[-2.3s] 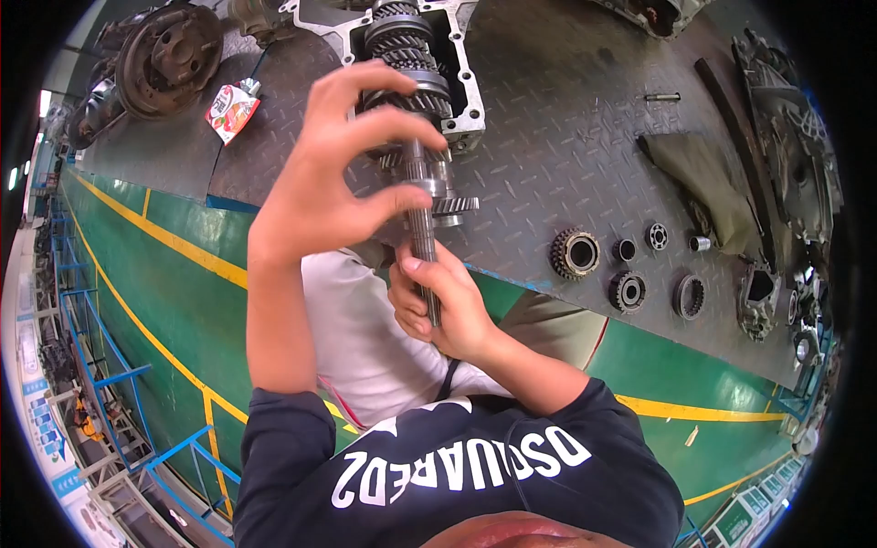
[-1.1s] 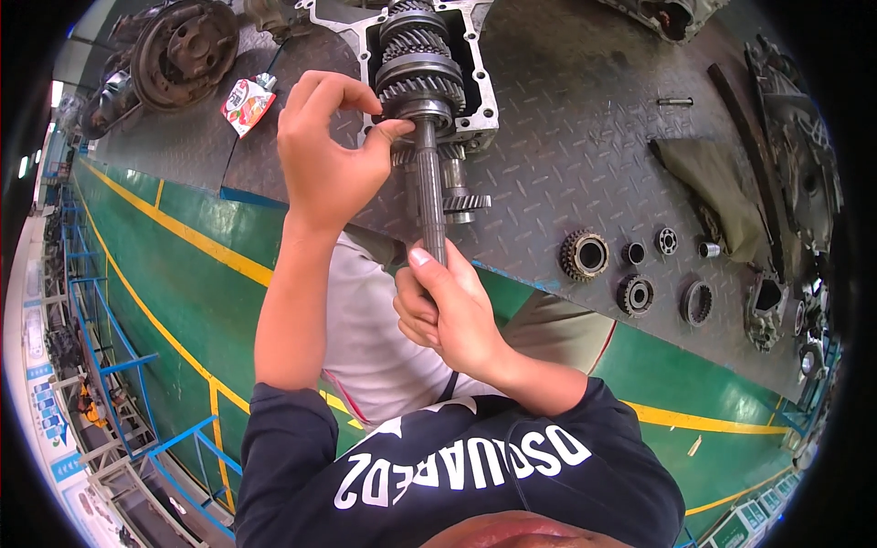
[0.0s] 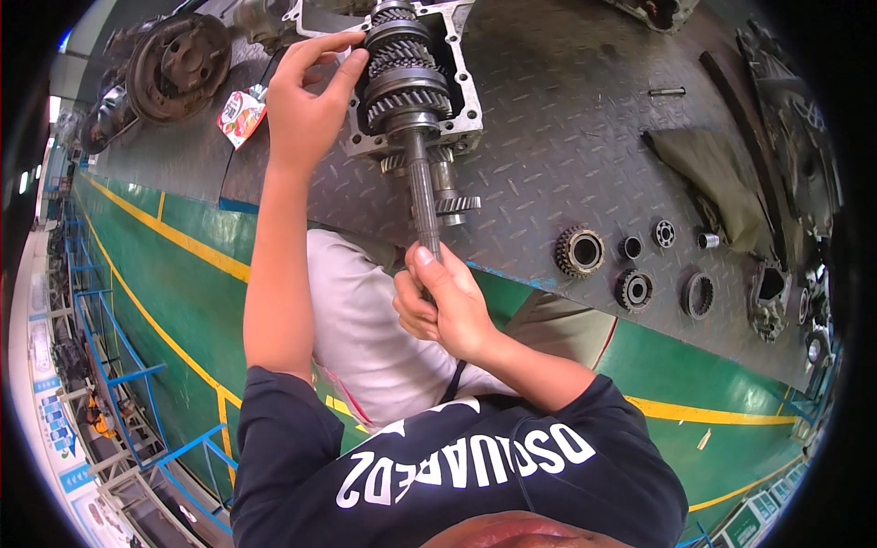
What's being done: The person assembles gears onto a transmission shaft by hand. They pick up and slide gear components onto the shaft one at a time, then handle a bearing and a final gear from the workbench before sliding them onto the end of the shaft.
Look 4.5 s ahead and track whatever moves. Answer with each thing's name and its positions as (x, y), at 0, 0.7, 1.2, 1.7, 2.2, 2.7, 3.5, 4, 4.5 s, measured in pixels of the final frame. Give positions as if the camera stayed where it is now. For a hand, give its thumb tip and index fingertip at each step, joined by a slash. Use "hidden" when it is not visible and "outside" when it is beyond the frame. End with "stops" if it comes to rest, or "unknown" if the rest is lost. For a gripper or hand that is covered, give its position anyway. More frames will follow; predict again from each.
left hand: (356, 53)/(352, 36) (369, 44)/(372, 24) (367, 38)/(367, 21) (367, 38)/(368, 21) (369, 39)/(370, 22) (367, 38)/(367, 22) (387, 77)/(369, 22) (412, 115)/(378, 24) (410, 137)/(384, 32)

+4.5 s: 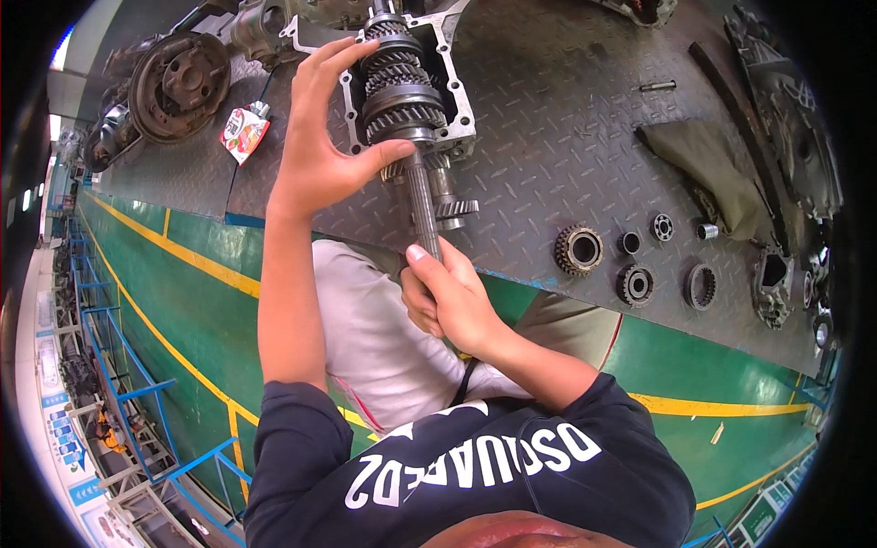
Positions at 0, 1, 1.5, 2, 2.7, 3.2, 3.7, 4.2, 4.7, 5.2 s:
left hand: (410, 147)/(379, 46) (412, 121)/(380, 79) (412, 134)/(380, 67) (413, 137)/(379, 68) (411, 137)/(377, 64) (407, 139)/(372, 66) (409, 141)/(374, 68) (405, 141)/(371, 70) (406, 142)/(370, 71) (428, 141)/(399, 72)
right hand: (414, 246)/(420, 274) (419, 250)/(422, 273) (422, 251)/(420, 269) (418, 255)/(415, 273) (431, 245)/(406, 269) (442, 244)/(400, 271) (439, 229)/(403, 260) (417, 226)/(402, 270) (421, 236)/(412, 275) (442, 253)/(447, 265)

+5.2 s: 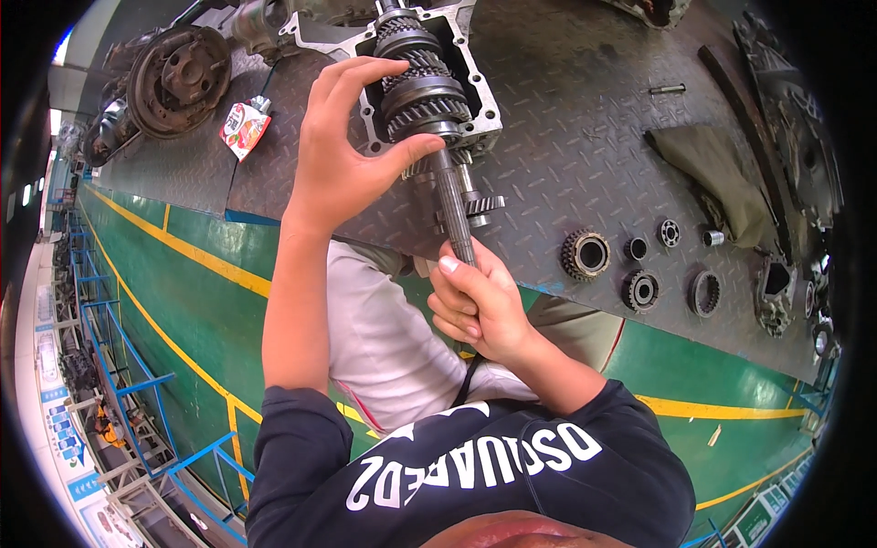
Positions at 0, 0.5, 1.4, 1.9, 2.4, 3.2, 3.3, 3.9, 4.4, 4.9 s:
gear shaft assembly in open aluminium transmission housing: (425, 105) (406, 107) (388, 111) (370, 112) (370, 113) (369, 112) (369, 114) (372, 116) stops
left hand: (435, 142)/(406, 70) (410, 145)/(375, 79) (389, 145)/(347, 81) (342, 155)/(305, 113) (304, 224)/(277, 195) (369, 143)/(321, 111) (370, 154)/(326, 112) (374, 155)/(310, 110) (372, 145)/(302, 103) (377, 143)/(307, 103)
right hand: (448, 257)/(453, 269) (399, 298)/(424, 279) (372, 282)/(395, 283) (373, 250)/(379, 276) (341, 273)/(369, 272) (366, 265)/(347, 261) (365, 278)/(348, 250) (370, 268)/(372, 263) (368, 278)/(355, 264) (386, 249)/(395, 276)

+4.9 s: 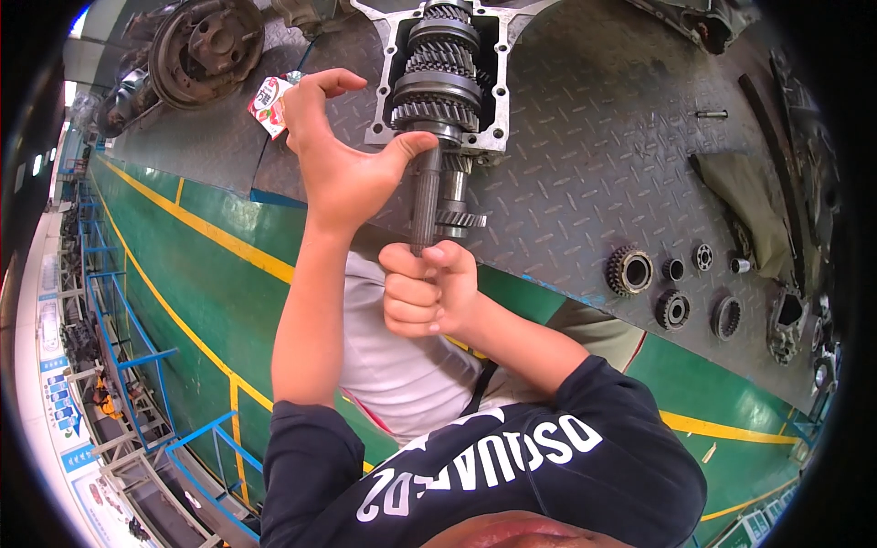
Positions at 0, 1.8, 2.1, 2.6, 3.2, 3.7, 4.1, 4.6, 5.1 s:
gear shaft assembly in open aluminium transmission housing: (436, 103) (495, 98) (498, 94) (469, 101) (469, 100) (481, 100) (515, 95) (520, 92) (522, 95)
left hand: (429, 135)/(356, 84) (498, 129)/(443, 66) (498, 133)/(447, 65) (455, 133)/(401, 79) (460, 131)/(402, 83) (477, 134)/(411, 79) (508, 131)/(458, 73) (514, 131)/(482, 67) (517, 133)/(489, 71)
right hand: (437, 251)/(440, 278) (523, 251)/(528, 264) (551, 228)/(552, 259) (479, 244)/(493, 278) (505, 241)/(494, 266) (479, 252)/(495, 275) (530, 246)/(560, 243) (540, 247)/(562, 241) (585, 219)/(579, 241)

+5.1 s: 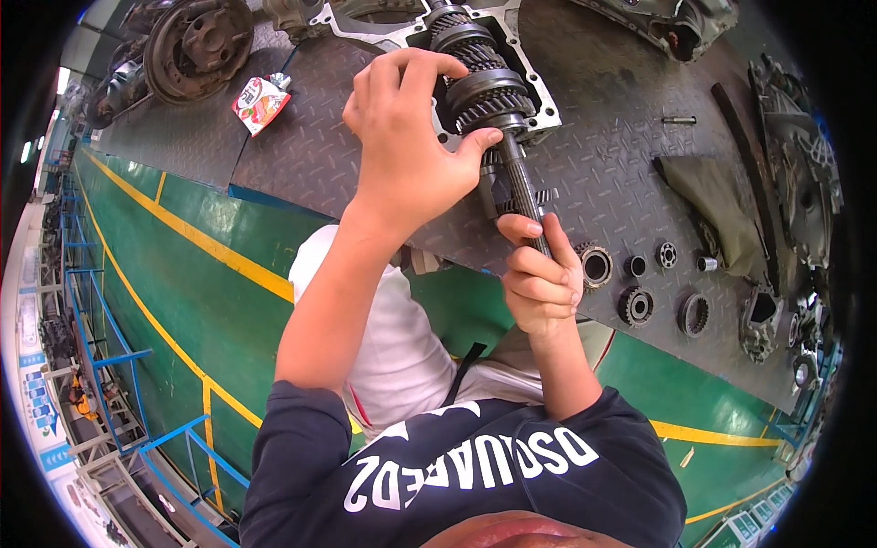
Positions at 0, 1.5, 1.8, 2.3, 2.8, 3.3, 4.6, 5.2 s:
gear shaft assembly in open aluminium transmission housing: (489, 97) (476, 97) (520, 92) (526, 92) (510, 96) (502, 95) (460, 105) (427, 106)
left hand: (483, 133)/(458, 74) (480, 125)/(446, 63) (534, 127)/(509, 67) (543, 124)/(525, 72) (515, 129)/(496, 69) (508, 127)/(484, 66) (454, 134)/(420, 74) (422, 139)/(383, 80)
right hand: (547, 215)/(540, 235) (498, 237)/(495, 258) (570, 221)/(588, 211) (575, 210)/(593, 205) (540, 221)/(557, 220) (540, 222)/(557, 225) (475, 229)/(474, 254) (438, 218)/(419, 258)

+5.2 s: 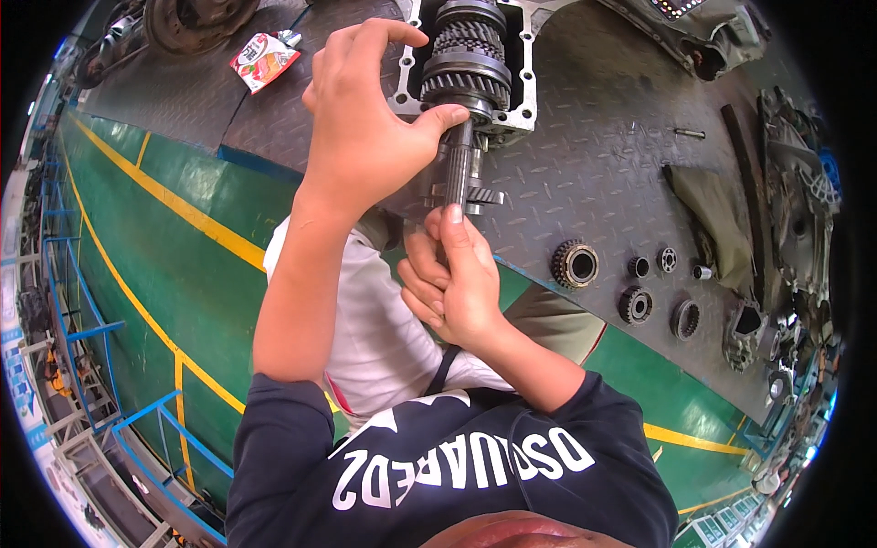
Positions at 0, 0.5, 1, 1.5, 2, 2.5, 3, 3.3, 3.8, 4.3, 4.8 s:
gear shaft assembly in open aluminium transmission housing: (466, 79) (429, 72) (461, 76) (489, 81) (501, 83) (573, 85) (582, 89) (573, 89) (581, 87) (611, 89) (606, 84)
large gear with brass toothed ring: (596, 271) (596, 271) (596, 271) (596, 271) (596, 271) (596, 271) (596, 271) (596, 271) (590, 274) (655, 266) (709, 244)
left hand: (451, 113)/(422, 44) (411, 103)/(374, 51) (443, 108)/(402, 50) (466, 112)/(438, 55) (484, 114)/(461, 51) (568, 122)/(566, 67) (573, 122)/(571, 65) (557, 119)/(554, 62) (549, 275)/(554, 247) (588, 265)/(605, 243) (611, 61)/(627, 47)
right hand: (461, 198)/(435, 238) (406, 183)/(380, 226) (456, 195)/(436, 245) (501, 203)/(496, 249) (523, 206)/(510, 247) (603, 212)/(618, 204) (610, 189)/(617, 220) (602, 186)/(592, 226) (598, 194)/(614, 196) (641, 253)/(671, 230) (672, 255)/(700, 216)

